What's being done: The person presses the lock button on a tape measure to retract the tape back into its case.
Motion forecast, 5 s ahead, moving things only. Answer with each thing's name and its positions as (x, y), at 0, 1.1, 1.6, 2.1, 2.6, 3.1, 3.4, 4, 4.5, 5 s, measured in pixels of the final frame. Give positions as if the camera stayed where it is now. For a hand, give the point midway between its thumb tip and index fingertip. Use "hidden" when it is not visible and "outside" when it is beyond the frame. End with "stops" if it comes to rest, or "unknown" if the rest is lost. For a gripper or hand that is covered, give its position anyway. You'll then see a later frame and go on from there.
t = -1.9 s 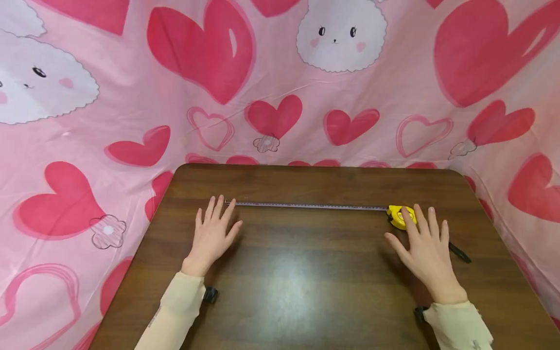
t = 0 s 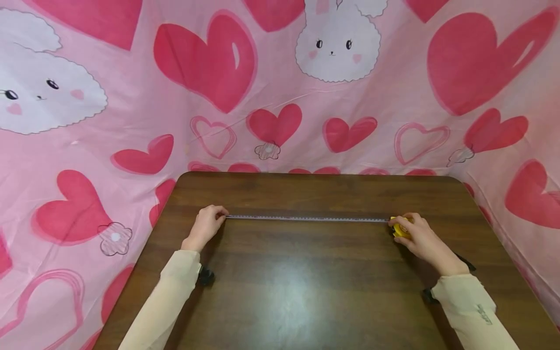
yellow tape measure: (403, 228) (411, 234) (412, 235) (407, 236) (401, 236) (396, 234) (392, 235) (385, 235) (380, 233) (375, 233)
left hand: (224, 217) (222, 220) (223, 222) (226, 223) (232, 222) (236, 221) (238, 222) (244, 222) (247, 222) (253, 222)
right hand: (395, 234) (405, 244) (408, 247) (405, 235) (398, 236) (392, 235) (388, 235) (380, 235) (375, 234) (371, 234)

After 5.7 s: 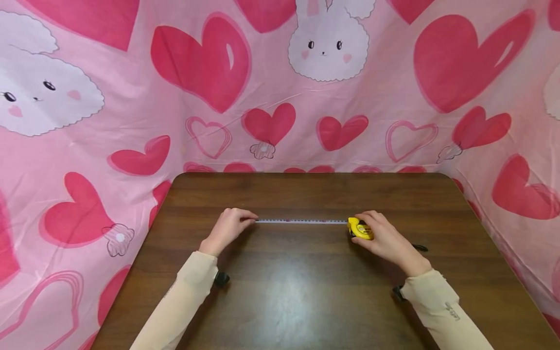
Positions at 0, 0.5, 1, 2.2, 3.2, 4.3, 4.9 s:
yellow tape measure: (361, 228) (353, 228) (349, 228) (334, 228) (327, 230) (322, 231) (321, 233)
left hand: (255, 222) (260, 220) (268, 220) (281, 223) (295, 225) (307, 227) (310, 228)
right hand: (356, 230) (349, 230) (345, 230) (329, 231) (322, 233) (316, 236) (315, 237)

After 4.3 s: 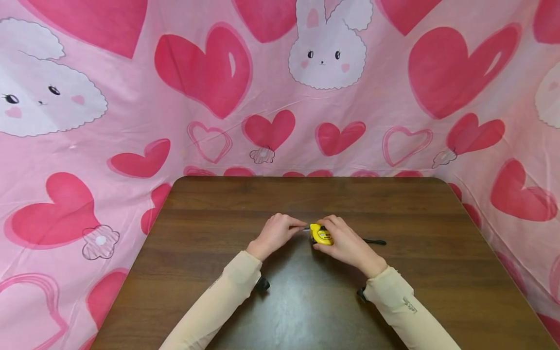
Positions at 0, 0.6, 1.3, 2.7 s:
yellow tape measure: (321, 234) (321, 236) (321, 237) (353, 234)
left hand: (306, 230) (310, 231) (312, 231) (266, 236)
right hand: (316, 239) (315, 240) (315, 241) (351, 236)

